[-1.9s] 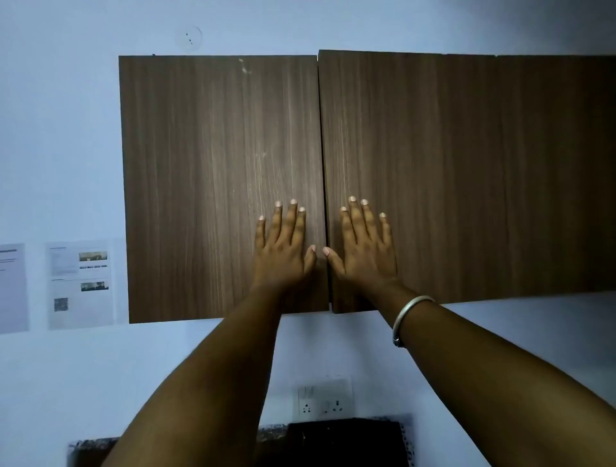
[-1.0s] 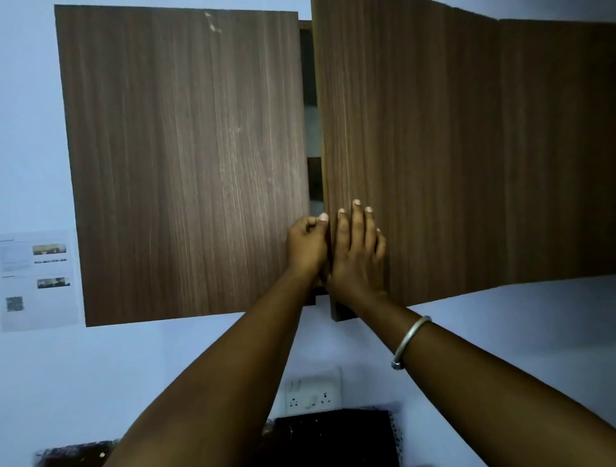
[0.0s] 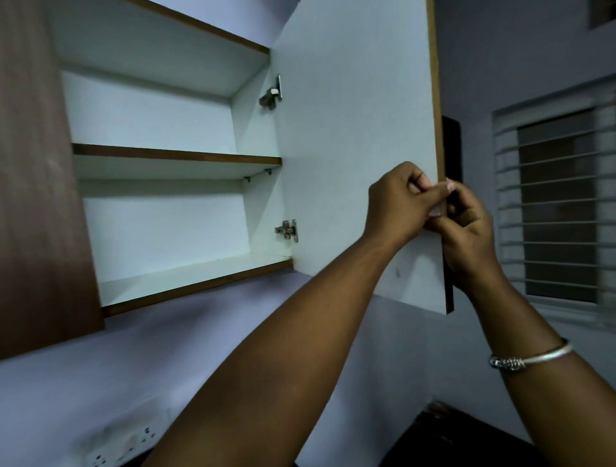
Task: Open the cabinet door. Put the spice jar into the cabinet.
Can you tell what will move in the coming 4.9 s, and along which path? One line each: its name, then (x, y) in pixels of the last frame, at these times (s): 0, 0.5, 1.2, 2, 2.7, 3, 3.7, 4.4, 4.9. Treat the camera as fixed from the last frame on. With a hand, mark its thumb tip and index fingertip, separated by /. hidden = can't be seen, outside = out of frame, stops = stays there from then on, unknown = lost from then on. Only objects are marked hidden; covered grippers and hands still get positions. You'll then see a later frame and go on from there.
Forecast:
brown wooden cabinet door: (356, 144) (358, 143) (273, 176) hidden hidden hidden hidden hidden hidden
brown wooden cabinet door: (38, 183) (38, 183) (38, 183) outside hidden hidden hidden hidden hidden
left hand: (447, 185)/(425, 195) (468, 183)/(446, 193) (74, 214)/(23, 167) outside unknown
right hand: (427, 209)/(427, 184) (444, 212)/(452, 180) (59, 214)/(70, 216) outside unknown

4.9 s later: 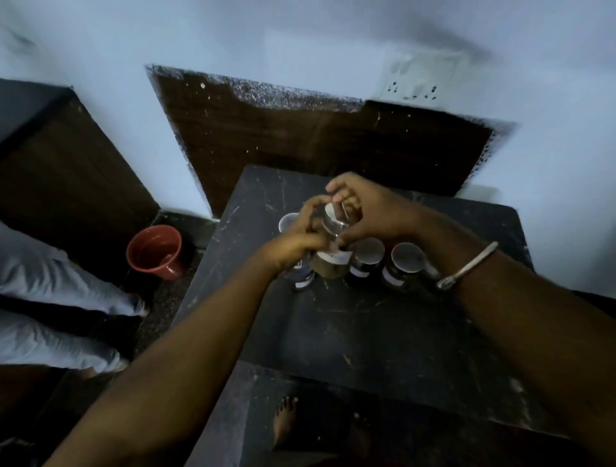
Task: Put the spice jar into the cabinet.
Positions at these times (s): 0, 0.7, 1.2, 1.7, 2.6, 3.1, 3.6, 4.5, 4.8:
steel-lidded cinnamon jar: (333, 246) outside hidden outside outside outside outside stops
grey-lidded black pepper jar: (301, 276) (301, 276) (301, 276) (301, 276) (301, 276) (301, 276) (301, 276) (293, 274) (304, 236)
left hand: (329, 247)/(336, 205) outside outside outside outside outside outside (302, 290)/(284, 258) (300, 239)/(303, 197)
right hand: (338, 243)/(327, 191) outside unknown

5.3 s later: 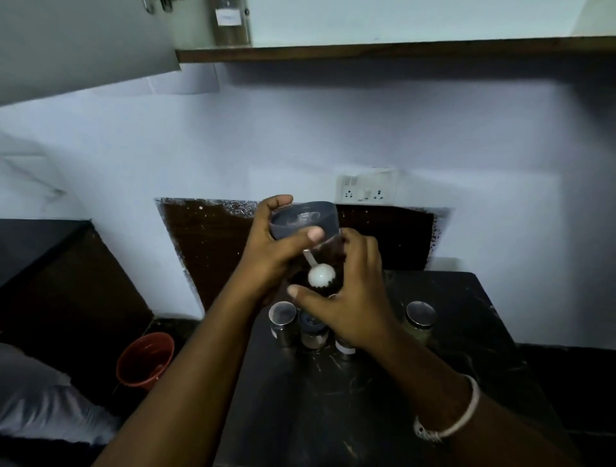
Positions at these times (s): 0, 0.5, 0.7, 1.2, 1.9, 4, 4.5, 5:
grey-lidded black pepper jar: (310, 248) (335, 240) (325, 223) (325, 167) outside hidden hidden (261, 16)
steel-lidded black pepper jar: (346, 349) (346, 349) (346, 349) (346, 349) (346, 349) (346, 349) (341, 309) (352, 80)
left hand: (321, 238)/(295, 203) (324, 204)/(315, 186) (330, 199)/(308, 162) (325, 134)/(317, 117) outside (326, 297)/(329, 297) (334, 311)/(338, 295) (341, 51)/(328, 37)
right hand: (293, 291)/(330, 234) (304, 274)/(340, 227) (301, 275)/(346, 204) (327, 234)/(364, 154) outside (334, 316)/(344, 295) (336, 309)/(340, 293) (365, 78)/(376, 43)

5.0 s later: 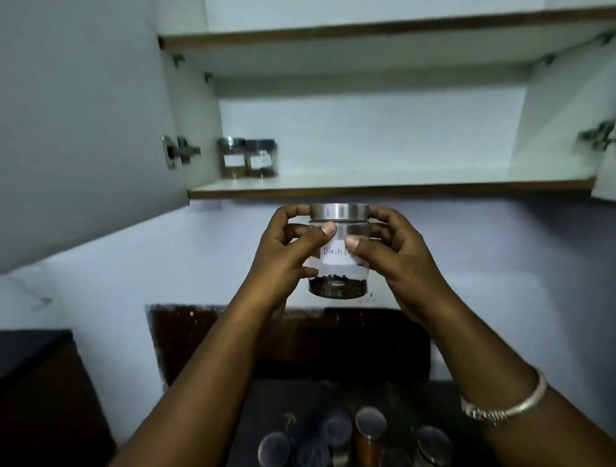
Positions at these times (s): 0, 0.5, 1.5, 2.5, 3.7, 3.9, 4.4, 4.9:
steel-lidded black pepper jar: (339, 250) (289, 142) (287, 161) stops
grey-lidded garam masala jar: (313, 454) (313, 454) (313, 454) (313, 454) (311, 366) (311, 289) (328, 250) (326, 142)
left hand: (328, 227)/(317, 209) (284, 119)/(275, 112) (276, 169)/(281, 169) (302, 235)/(311, 214) (303, 334)/(307, 327) (292, 250)/(305, 253) (311, 204)/(318, 220) (300, 119)/(303, 134)
right hand: (349, 242)/(356, 210) (295, 150)/(297, 106) (292, 170)/(299, 158) (316, 232)/(317, 219) (302, 356)/(312, 332) (332, 274)/(329, 246) (349, 234)/(347, 203) (321, 136)/(339, 116)

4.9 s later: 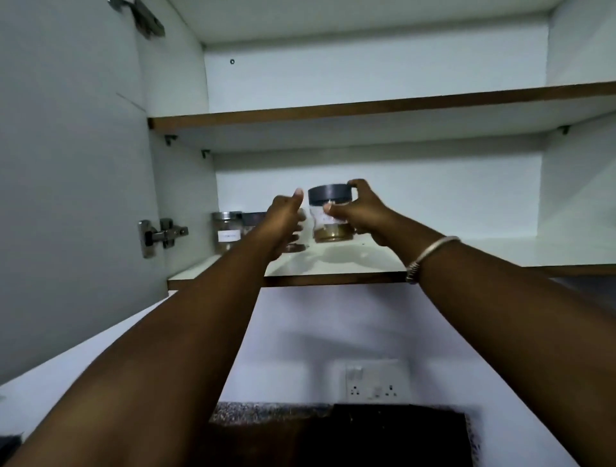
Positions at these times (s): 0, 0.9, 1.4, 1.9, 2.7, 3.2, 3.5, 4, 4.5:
grey-lidded garam masala jar: (331, 213) (320, 230) stops
steel-lidded cloves jar: outside outside outside outside outside outside (347, 318) (357, 220) (351, 228)
left hand: (301, 190)/(304, 205) (299, 227)/(309, 226) (285, 344)/(294, 321) outside outside outside/(339, 444) (331, 269)/(337, 262) (322, 202)/(322, 217) (330, 216)/(332, 230)
right hand: (325, 208)/(344, 184) (317, 230)/(322, 226) (284, 364)/(290, 348) outside outside outside/(329, 429) (355, 308)/(355, 271) (350, 220)/(360, 218) (348, 228)/(358, 235)

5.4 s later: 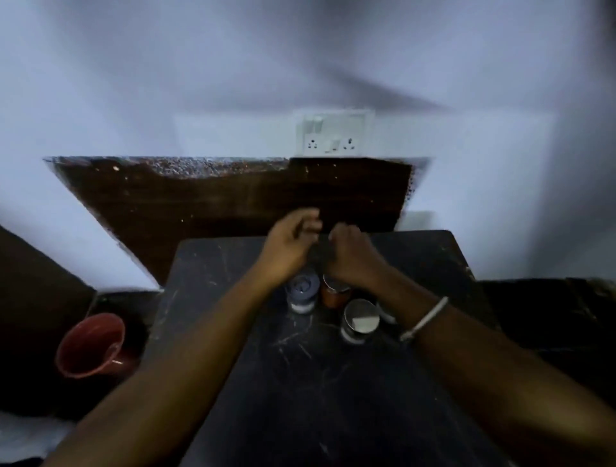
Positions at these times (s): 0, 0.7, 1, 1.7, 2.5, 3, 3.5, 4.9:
steel-lidded cinnamon jar: (359, 323) (332, 289) (336, 200) (410, 88) outside outside outside hidden
left hand: (308, 237)/(314, 219) (328, 285)/(335, 256) (334, 179)/(332, 134) outside outside unknown
right hand: (315, 264)/(331, 242) (326, 275)/(337, 242) (359, 162)/(359, 125) outside outside outside outside (302, 306)/(300, 277)

